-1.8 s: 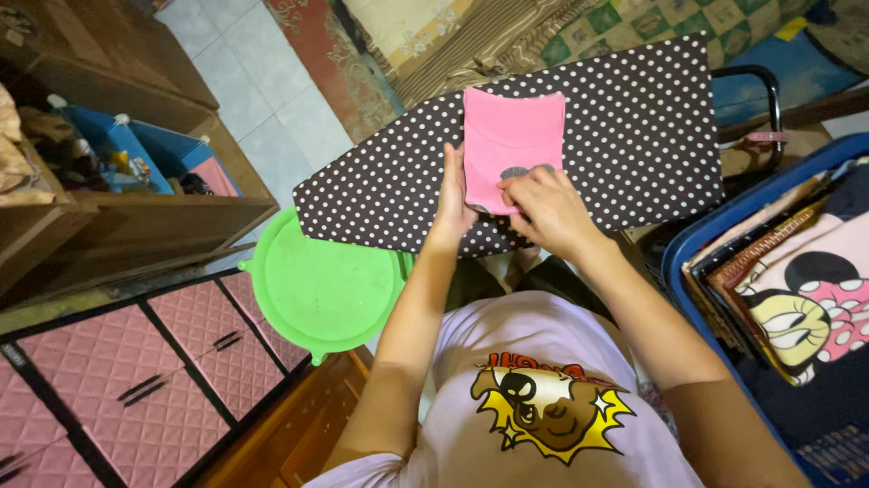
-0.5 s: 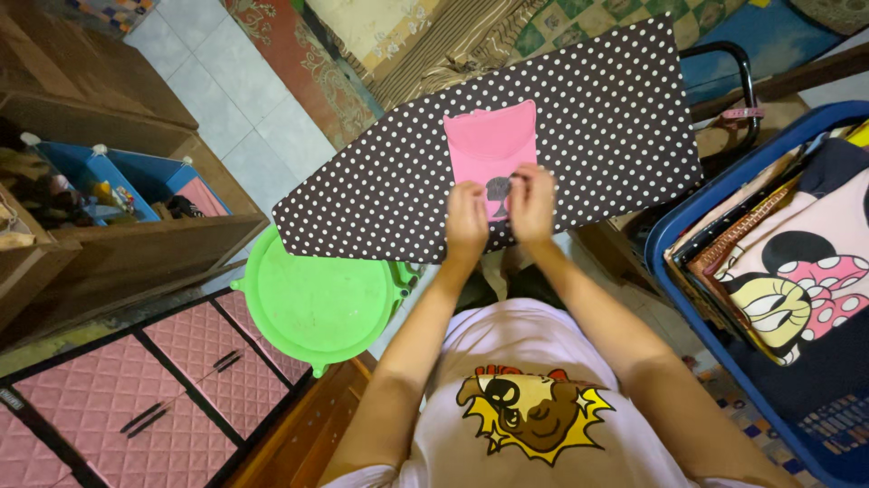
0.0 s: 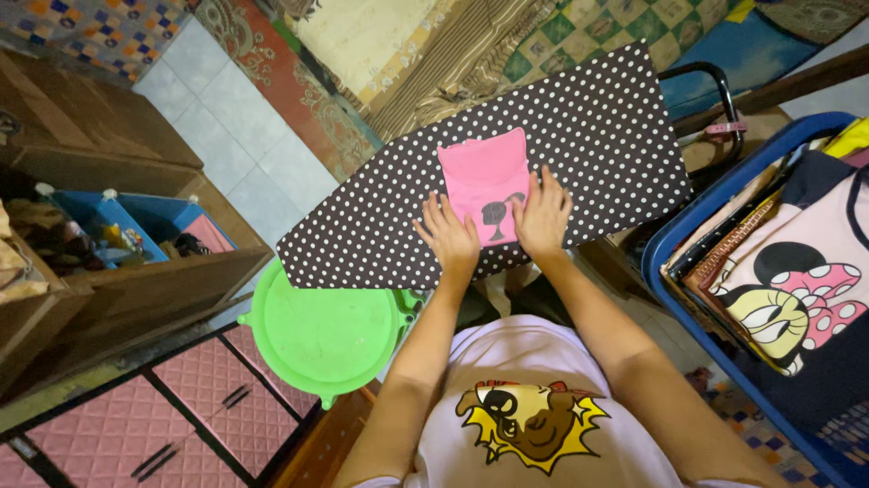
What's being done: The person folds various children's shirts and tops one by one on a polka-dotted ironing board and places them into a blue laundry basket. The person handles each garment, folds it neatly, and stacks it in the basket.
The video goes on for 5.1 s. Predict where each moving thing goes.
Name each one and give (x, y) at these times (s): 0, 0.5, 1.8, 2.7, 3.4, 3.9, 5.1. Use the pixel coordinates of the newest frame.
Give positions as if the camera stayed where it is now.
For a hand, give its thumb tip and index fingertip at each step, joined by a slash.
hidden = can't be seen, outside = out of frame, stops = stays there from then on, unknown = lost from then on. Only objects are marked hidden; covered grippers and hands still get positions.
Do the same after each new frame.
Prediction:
pink shirt with silhouette print: (487, 187) (568, 252) outside outside (800, 341) (507, 237) (590, 297)
Minnie Mouse shirt: (798, 274) (798, 274) (798, 274) (757, 207) (812, 264) (478, 143) (570, 222)
left hand: (469, 216)/(444, 196) (536, 234)/(539, 222) (812, 301)/(783, 278) (867, 300)/(849, 232) (704, 320)/(678, 256) (473, 240)/(419, 207) (676, 314)/(690, 290)
right hand: (513, 199)/(533, 176) (605, 248)/(593, 220) (854, 394)/outside outside (807, 351)/(793, 321) (546, 242)/(534, 202) (766, 359)/(777, 346)

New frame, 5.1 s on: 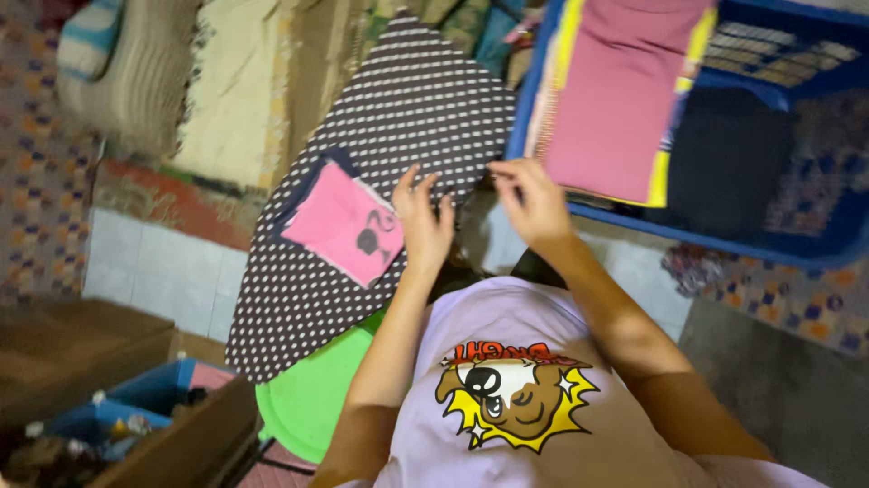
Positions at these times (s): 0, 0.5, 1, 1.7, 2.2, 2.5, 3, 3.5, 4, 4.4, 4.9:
plain mauve-pink top: (622, 98) (622, 98) (622, 98) (622, 98) (622, 98) (622, 98) (622, 98) (601, 59) (575, 64) (443, 139) (340, 170)
yellow printed jersey: (683, 102) (683, 102) (683, 102) (683, 102) (683, 102) (683, 102) (683, 102) (689, 47) outside (356, 142) (279, 117)
left hand: (445, 198)/(430, 175) (625, 228)/(642, 213) (619, 216)/(623, 203) (580, 147)/(579, 127) (532, 180)/(522, 180) (530, 175)/(528, 167) (512, 169)/(507, 160) (510, 159)/(509, 152) (515, 60)/(569, 16) (352, 132)/(403, 74) (251, 171)/(286, 135)
right hand: (503, 183)/(497, 168) (666, 168)/(666, 155) (636, 157)/(637, 142) (601, 183)/(614, 135) (605, 166)/(607, 146) (594, 184)/(594, 150) (586, 176)/(590, 152) (605, 156)/(614, 138) (606, 152)/(606, 136) (511, 238)/(494, 224) (405, 221)/(390, 214)

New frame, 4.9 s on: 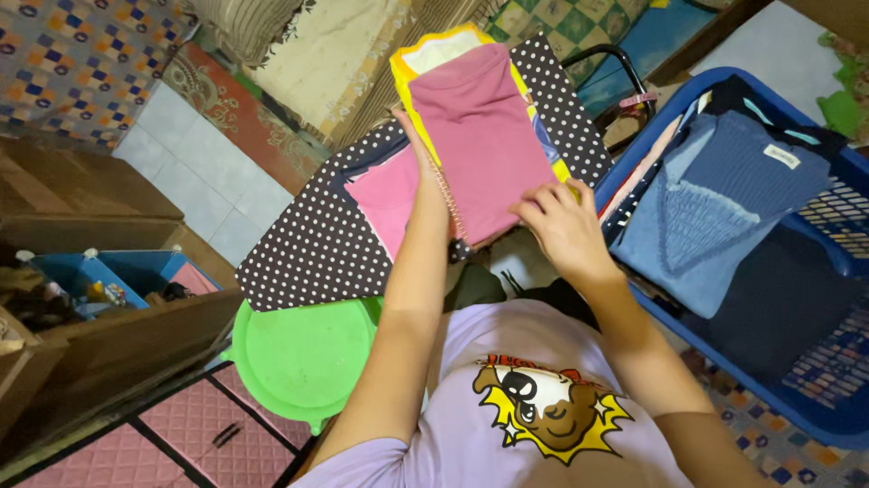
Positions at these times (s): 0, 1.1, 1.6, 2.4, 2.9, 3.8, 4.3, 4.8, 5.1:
plain mauve-pink top: (482, 142) (471, 156) (503, 182) (867, 251) (849, 248) outside (727, 191) (389, 269) (322, 237)
yellow printed jersey: (455, 61) (500, 152) stops
blue denim-look top: (717, 210) (717, 210) (717, 210) (717, 210) (717, 210) (762, 296) (621, 210) (355, 302) (362, 218)
left hand: (412, 99)/(459, 83) (464, 227)/(456, 223) (449, 210)/(490, 205) (782, 218)/(772, 201) (739, 235)/(727, 209) (741, 186)/(759, 183) (624, 186)/(661, 175) (354, 263)/(368, 249) (320, 259)/(311, 252)
right hand: (530, 227)/(520, 213) (511, 199)/(534, 185) (532, 210)/(520, 182) (791, 302)/(811, 281) (767, 308)/(811, 279) (782, 319)/(803, 293) (770, 264)/(763, 210) (421, 274)/(419, 234) (366, 259)/(369, 225)

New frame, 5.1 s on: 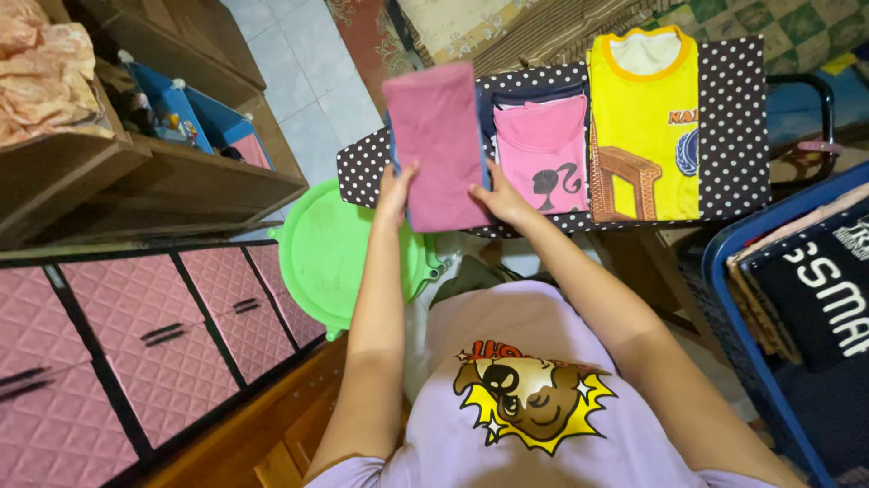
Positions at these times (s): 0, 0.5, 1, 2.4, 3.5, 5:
plain mauve-pink top: (439, 149) (422, 169) stops
blue denim-look top: (482, 149) (468, 161) (453, 174) stops
black shirt with white lettering: (821, 285) (821, 285) (821, 285) (649, 135) (628, 143) (628, 143)
left hand: (419, 171)/(409, 161) (529, 181)/(530, 156) (762, 298)/(773, 289) (645, 116)/(657, 118) (613, 182)/(606, 149) (730, 257)/(704, 262)
right hand: (469, 190)/(484, 159) (570, 220)/(573, 198) (828, 364)/(862, 354) (686, 253)/(682, 228) (727, 307)/(764, 294) (762, 351)/(802, 321)

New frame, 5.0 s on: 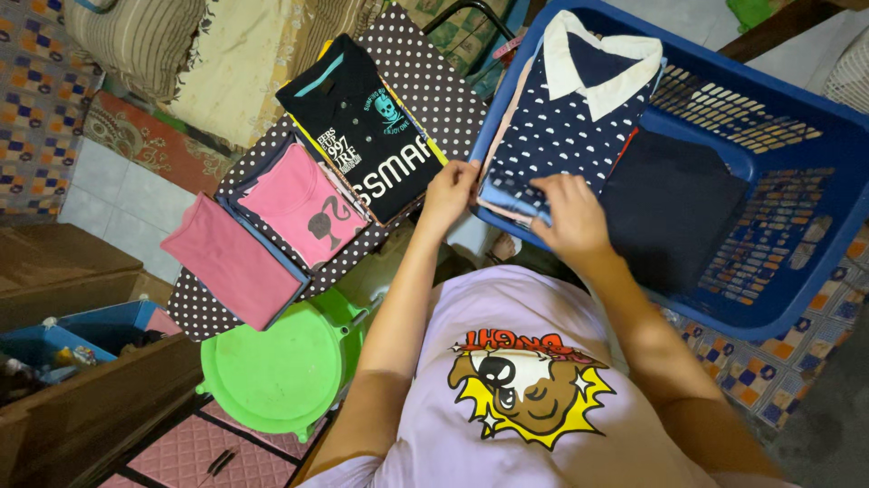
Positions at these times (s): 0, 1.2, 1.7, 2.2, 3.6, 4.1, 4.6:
navy patterned shirt with white collar: (573, 119) (580, 110) (581, 127) (331, 271) (247, 294) stops
left hand: (475, 162)/(473, 176) (517, 103)/(555, 101) (486, 97)/(562, 78) (293, 291)/(289, 263) (468, 240)/(467, 221) (564, 199)/(563, 192) (528, 211)/(522, 213)
right hand: (534, 220)/(533, 180) (565, 198)/(564, 165) (635, 166)/(632, 140) (363, 276)/(353, 233) (510, 240)/(513, 217) (590, 228)/(600, 206) (578, 250)/(580, 219)

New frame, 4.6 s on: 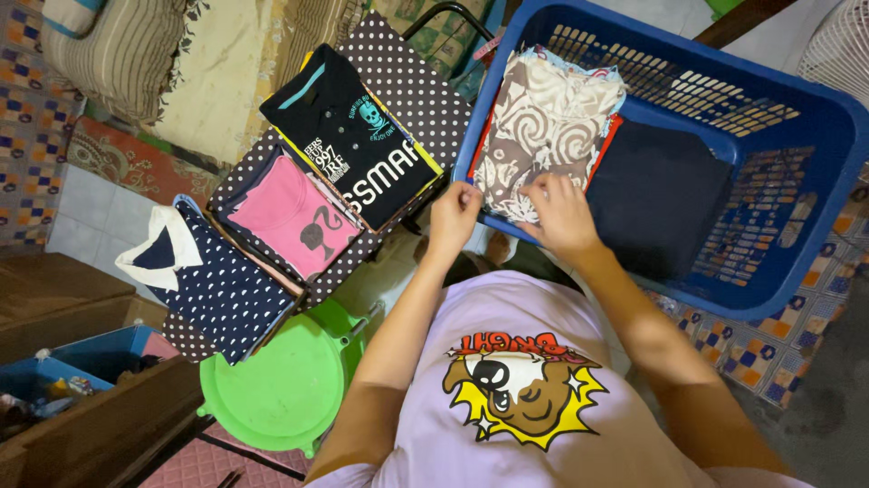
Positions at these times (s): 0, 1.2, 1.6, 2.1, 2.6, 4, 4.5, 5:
brown and white swirl-print garment: (546, 136) (548, 138) (494, 164) (290, 230) (290, 223) stops
blue tank top with red and yellow trim: hidden (534, 188) (534, 188) (534, 188) (534, 188) (534, 188) (568, 153) (567, 146)
left hand: (479, 190)/(475, 193) (502, 136)/(530, 137) (428, 159)/(453, 150) (263, 255)/(238, 228) (283, 255)/(266, 244) (503, 214)/(515, 190) (479, 175)/(478, 177) (478, 145)/(527, 166)
right hand: (527, 225)/(525, 193) (605, 154)/(574, 150) (532, 161)/(521, 115) (328, 220)/(313, 179) (343, 218)/(339, 191) (544, 244)/(537, 200) (562, 213)/(559, 174) (566, 209)/(565, 173)

